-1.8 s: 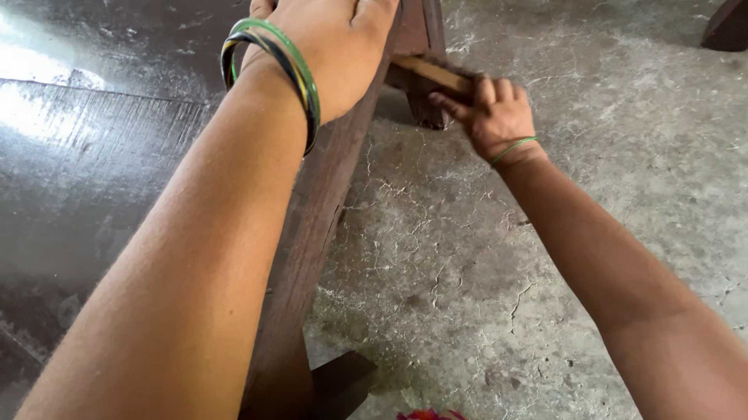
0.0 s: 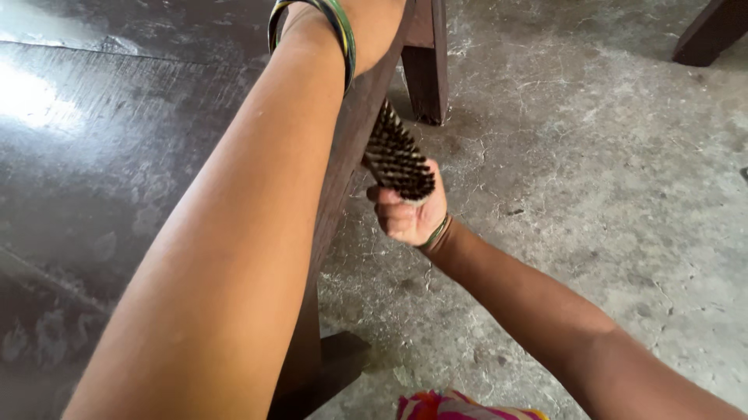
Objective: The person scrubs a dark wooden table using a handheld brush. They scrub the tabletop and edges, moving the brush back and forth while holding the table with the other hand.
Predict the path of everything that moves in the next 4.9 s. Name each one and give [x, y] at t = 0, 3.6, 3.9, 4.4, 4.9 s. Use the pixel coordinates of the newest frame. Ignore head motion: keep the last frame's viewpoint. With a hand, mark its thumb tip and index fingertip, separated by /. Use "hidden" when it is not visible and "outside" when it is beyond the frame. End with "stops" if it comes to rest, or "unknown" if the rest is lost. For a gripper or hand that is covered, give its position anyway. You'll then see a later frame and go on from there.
wooden scrub brush: [397, 152] [364, 311] [401, 155] [396, 90] [365, 140]
right hand: [415, 160]/[381, 170] [391, 323]/[364, 294] [396, 212]/[402, 184] [390, 145]/[419, 90] [339, 200]/[395, 119]

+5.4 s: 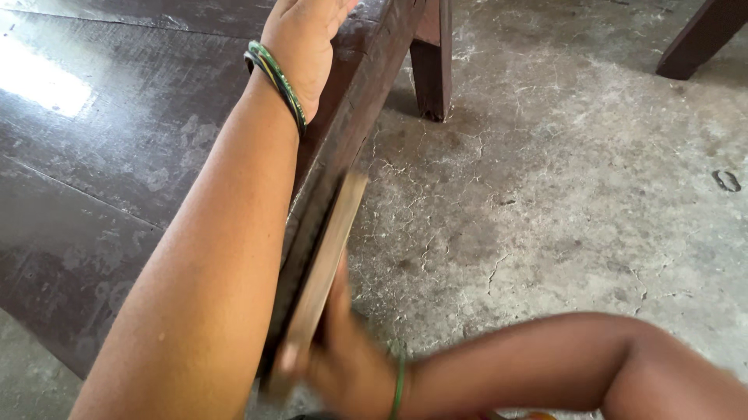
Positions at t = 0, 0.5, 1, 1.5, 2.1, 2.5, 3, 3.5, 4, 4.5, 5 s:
wooden scrub brush: [313, 283] [333, 218] [364, 135] [394, 30] [394, 6] outside outside outside [448, 71] [446, 115] [457, 90]
right hand: [289, 329]/[352, 231] [319, 257]/[364, 175] [364, 156]/[382, 117] [392, 56]/[395, 44] [384, 24]/[378, 36] outside [432, 22]/[459, 4] [443, 15]/outside [436, 100]/[460, 69] [435, 137]/[460, 112] [472, 101]/[451, 101]

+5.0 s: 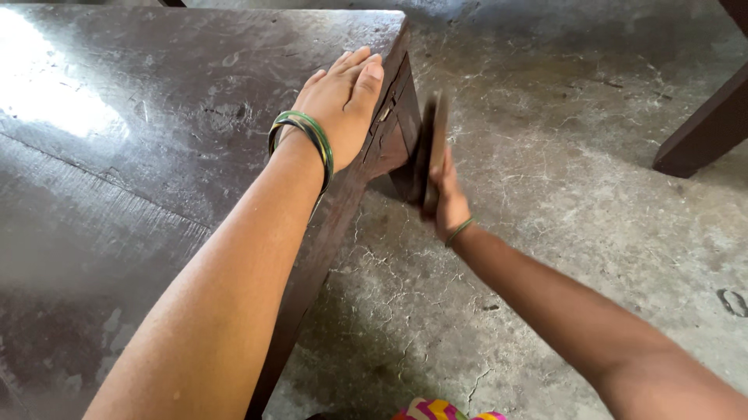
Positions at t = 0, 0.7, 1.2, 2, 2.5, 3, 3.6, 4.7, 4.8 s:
wooden scrub brush: [431, 154] [446, 172] [458, 133] [450, 152] [446, 165] [425, 133] [375, 54] [246, 186] [295, 110]
left hand: [373, 68]/[375, 56] [370, 67]/[373, 58] [374, 66]/[375, 56] [363, 62]/[359, 53] [359, 59]/[356, 50] [354, 56]/[352, 50] [249, 17]/[252, 0] [143, 116]/[190, 114] [147, 117]/[192, 114]
right hand: [444, 169]/[428, 162] [454, 174]/[445, 182] [481, 140]/[462, 142] [461, 151]/[449, 142] [451, 164]/[447, 162] [429, 136]/[429, 131] [383, 99]/[388, 6] [305, 229]/[277, 174] [331, 159]/[318, 102]

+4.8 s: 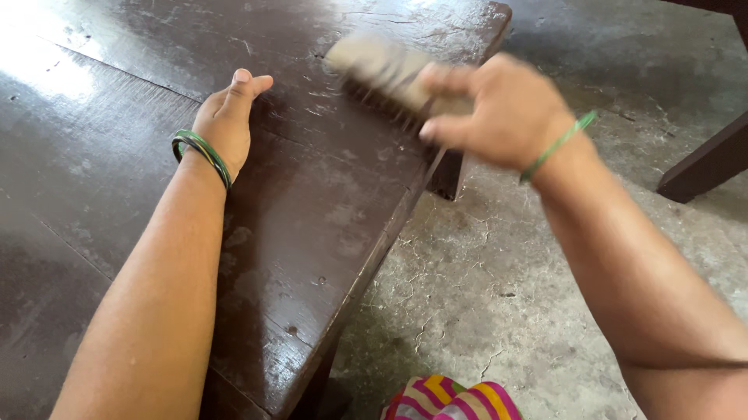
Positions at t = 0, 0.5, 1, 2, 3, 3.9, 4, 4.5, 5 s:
wooden scrub brush: [403, 84] [352, 131] [371, 126] [409, 57] [378, 108] [335, 127] [279, 222] [342, 95] [291, 164]
left hand: [239, 73]/[267, 82] [243, 72]/[270, 82] [286, 118]/[278, 87] [205, 67]/[246, 70] [234, 217]/[237, 178] [129, 184]/[193, 166] [136, 180]/[195, 163] [127, 197]/[190, 181] [29, 195]/[153, 171]
right hand: [431, 134]/[421, 81] [396, 185]/[387, 128] [414, 168]/[411, 114] [420, 117]/[422, 63] [426, 161]/[417, 102] [371, 189]/[355, 128] [354, 278]/[318, 215] [376, 163]/[368, 103] [342, 221]/[324, 162]

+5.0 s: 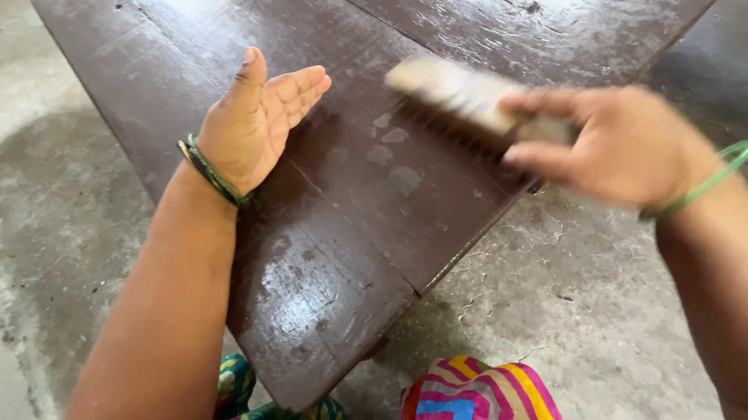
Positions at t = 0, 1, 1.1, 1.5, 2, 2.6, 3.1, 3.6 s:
wooden scrub brush: [473, 105] [386, 166] [446, 89] [431, 77] [483, 56] [549, 29] [585, 30] [534, 41]
left hand: [242, 54]/[318, 76] [246, 42]/[328, 71] [267, 52]/[336, 72] [369, 153]/[358, 110] [377, 159]/[354, 107] unknown
right hand: [508, 176]/[503, 114] [460, 216]/[441, 150] [504, 140]/[500, 89] [472, 134]/[477, 79] [571, 32]/[601, 27] [540, 61]/[583, 49] [575, 30]/[619, 29] [545, 82]/[575, 37]

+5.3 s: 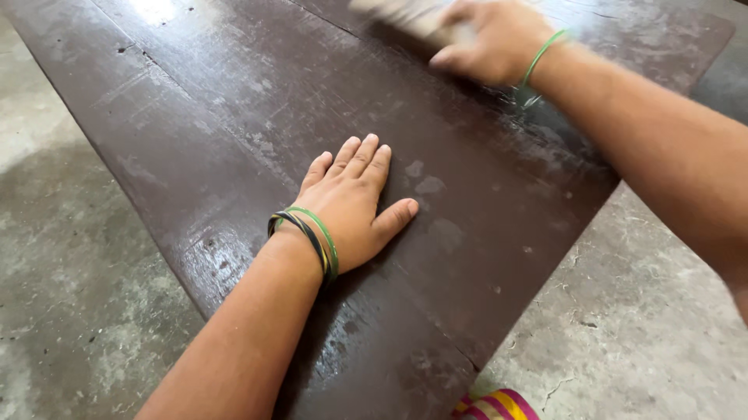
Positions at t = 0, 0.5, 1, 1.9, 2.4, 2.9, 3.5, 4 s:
wooden scrub brush: [411, 18] hidden hidden [280, 188] hidden hidden [591, 32] [497, 160]
left hand: [412, 205]/[380, 144] [422, 205]/[386, 143] [417, 203]/[391, 149] [159, 113]/[186, 118] [261, 123]/[231, 109] [292, 159]/[256, 131] [292, 165]/[239, 124] [485, 189]/[491, 103]

